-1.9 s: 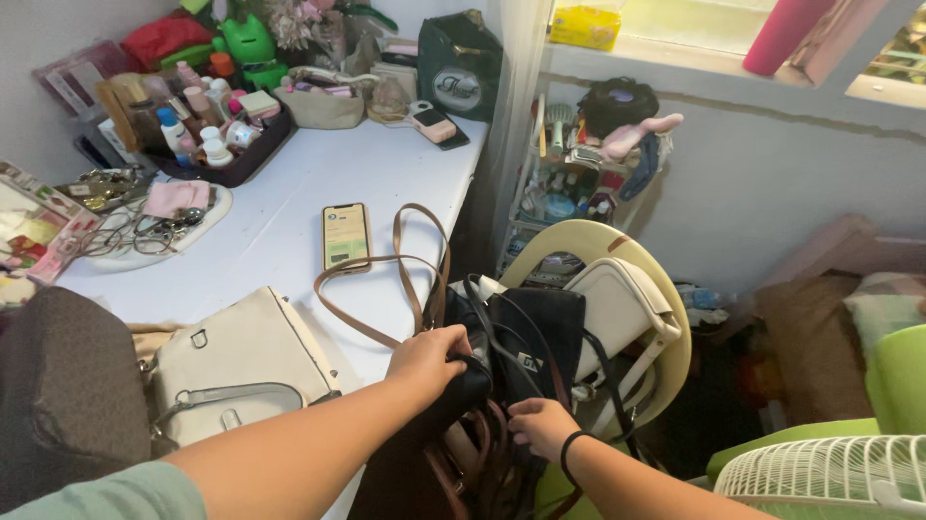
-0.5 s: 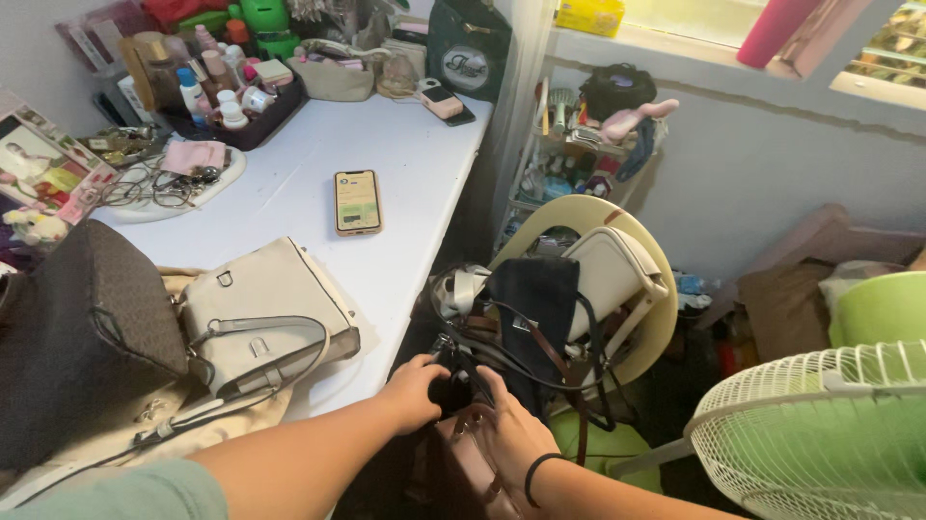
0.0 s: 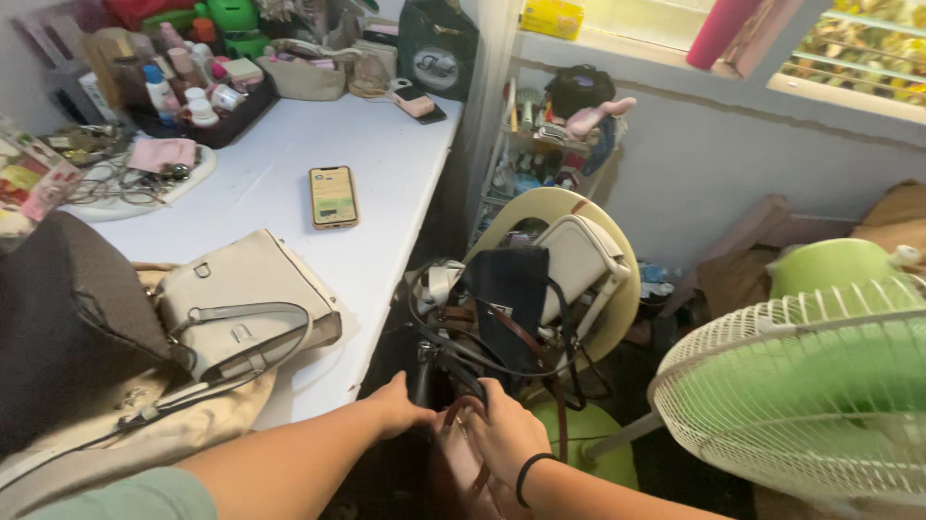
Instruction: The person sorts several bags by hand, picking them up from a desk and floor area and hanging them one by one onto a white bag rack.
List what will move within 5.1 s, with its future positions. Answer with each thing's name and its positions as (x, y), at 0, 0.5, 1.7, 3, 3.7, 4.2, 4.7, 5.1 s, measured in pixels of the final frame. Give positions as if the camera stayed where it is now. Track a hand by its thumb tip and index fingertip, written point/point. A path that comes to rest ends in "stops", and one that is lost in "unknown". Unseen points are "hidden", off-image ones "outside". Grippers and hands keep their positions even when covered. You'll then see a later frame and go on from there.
black flap handbag with silver logo and brown strap: (431, 378) (436, 442) outside outside outside outside outside outside
pinkish-maroon handbag: (466, 465) outside hidden hidden hidden hidden hidden hidden
left hand: (435, 419)/(399, 371) (425, 487)/(424, 463) outside outside outside outside outside outside
right hand: (470, 415)/(482, 381) (477, 514)/(487, 448) outside unknown

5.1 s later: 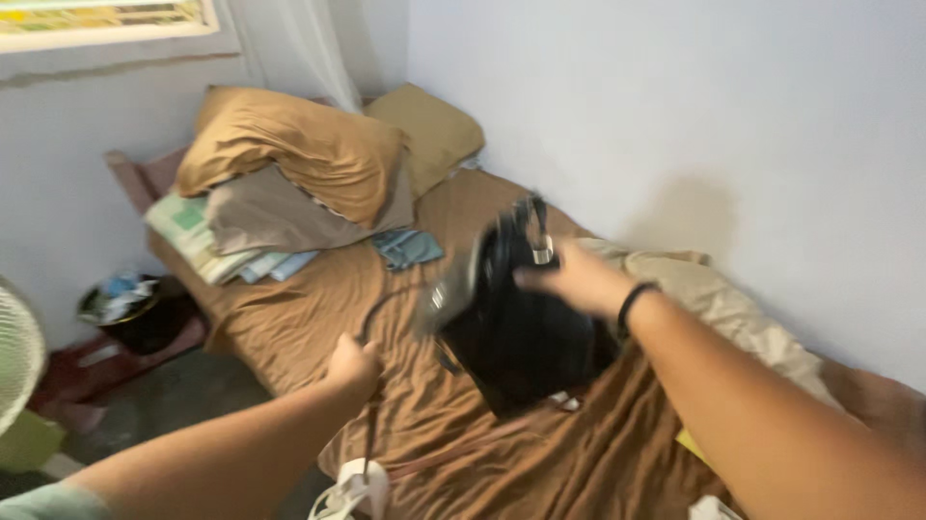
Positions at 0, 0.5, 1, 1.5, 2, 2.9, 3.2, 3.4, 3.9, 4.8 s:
black flap handbag with silver logo and brown strap: (506, 321) (506, 459) (493, 429) (476, 415) (482, 424) hidden hidden hidden hidden hidden
pinkish-maroon handbag: hidden hidden (542, 378) (562, 417) (561, 412) hidden hidden hidden hidden hidden
left hand: (378, 342)/(365, 351) (447, 364)/(452, 371) (495, 307)/(487, 316) (425, 369)/(428, 357) (274, 503)/(278, 484) outside outside outside outside outside
right hand: (519, 280)/(514, 252) (522, 435)/(515, 408) (536, 421)/(542, 389) (481, 449)/(486, 418) (398, 517)/(400, 483) outside outside outside outside outside

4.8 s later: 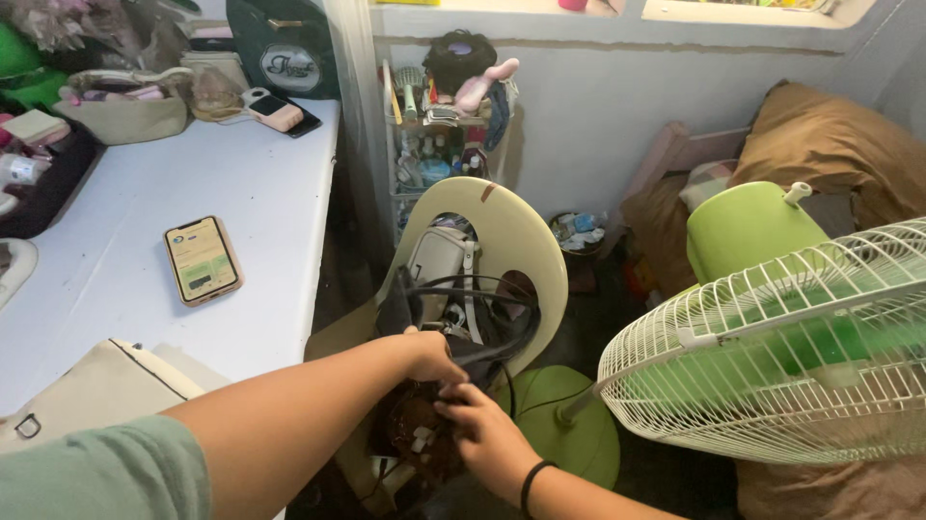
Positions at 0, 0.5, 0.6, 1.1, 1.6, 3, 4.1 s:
black tote bag with thin handles: (460, 350) (450, 368) (447, 370) (379, 438) outside hidden hidden
left hand: (462, 385)/(439, 380) (423, 336)/(407, 366) (415, 337)/(398, 370) (391, 457)/(388, 432) outside unknown
right hand: (462, 436)/(434, 410) (460, 428)/(445, 409) (452, 441)/(441, 410) (388, 471)/(388, 424) outside unknown

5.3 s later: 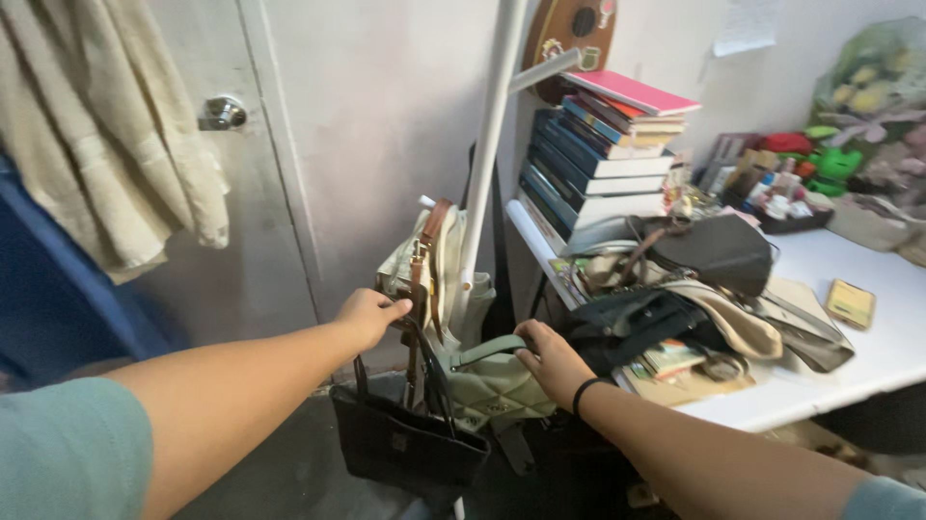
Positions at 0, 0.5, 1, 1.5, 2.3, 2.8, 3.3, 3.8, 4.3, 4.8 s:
black tote bag with thin handles: (405, 442) (387, 435) (425, 424) (450, 380) (422, 401) (466, 393) (466, 393) (466, 393) hidden hidden
pale green quilted handbag: (496, 387) (511, 453) (518, 452) (532, 434) (490, 393) (461, 349) (464, 353) (488, 341) (454, 321) (454, 321)
left hand: (409, 304)/(392, 321) (454, 294)/(439, 299) (484, 260)/(470, 280) (479, 244)/(475, 261) (463, 275)/(453, 288) (449, 283)/(447, 291) (443, 310)/(458, 278) (490, 326)/(500, 276) (585, 376)/(606, 332) (753, 431)/(780, 407)
right hand: (516, 351)/(518, 335) (533, 417)/(531, 399) (550, 433)/(534, 415) (555, 408)/(536, 394) (508, 354)/(493, 339) (472, 291)/(467, 279) (477, 289)/(476, 277) (520, 317)/(518, 294) (655, 406)/(660, 382) (823, 514)/(828, 496)

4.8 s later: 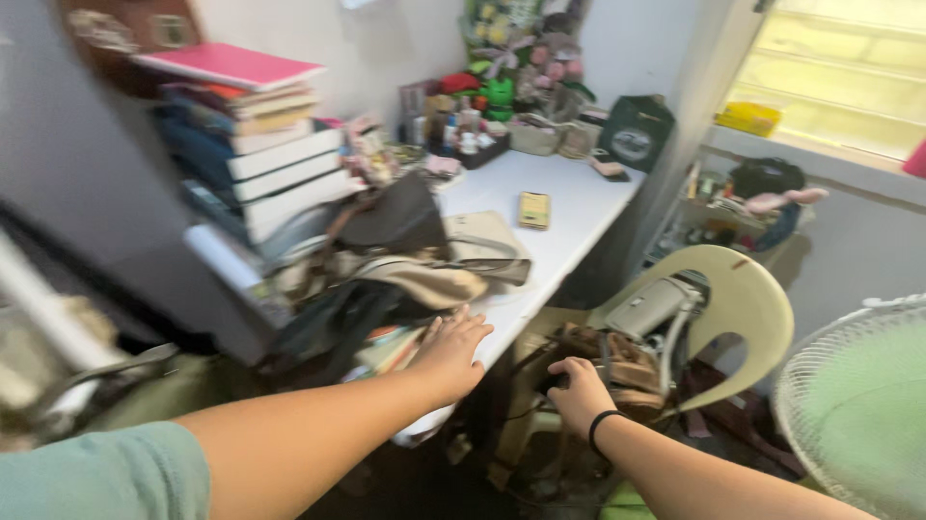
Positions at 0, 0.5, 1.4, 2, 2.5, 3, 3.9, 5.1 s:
bunch of tan-brown leather bags: (615, 368) (615, 368) (618, 364) (621, 356) (612, 362) (610, 364) (589, 407) outside
left hand: (474, 363)/(489, 327) (585, 348)/(593, 327) (592, 371)/(593, 362) (597, 347)/(606, 334) (597, 346)/(613, 333) (617, 348)/(611, 341) (586, 371)/(592, 379) outside
right hand: (553, 392)/(554, 373) (634, 381)/(633, 367) (611, 395)/(601, 392) (649, 345)/(655, 348) (645, 355)/(649, 348) (636, 352)/(636, 344) (637, 358)/(635, 340) outside

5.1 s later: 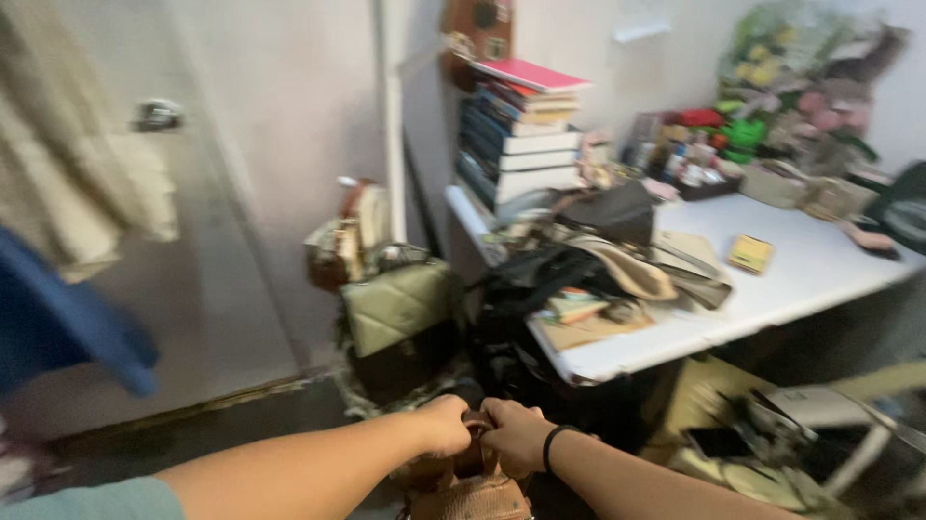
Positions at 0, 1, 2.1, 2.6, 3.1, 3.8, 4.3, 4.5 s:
bunch of tan-brown leather bags: (466, 488) (403, 352) (474, 279) (484, 265) (478, 228) (473, 156) (443, 134) (435, 131)
left hand: (467, 442)/(466, 434) (398, 259)/(393, 244) (457, 198)/(449, 202) (478, 168)/(470, 178) (465, 110)/(467, 118) (411, 89)/(393, 84) (418, 75)/(406, 89) (418, 74)/(409, 85)
right hand: (484, 439)/(487, 431) (422, 271)/(396, 264) (466, 208)/(469, 183) (476, 167)/(477, 172) (465, 118)/(458, 132) (475, 62)/(470, 74) (425, 60)/(422, 73) (413, 63)/(402, 68)

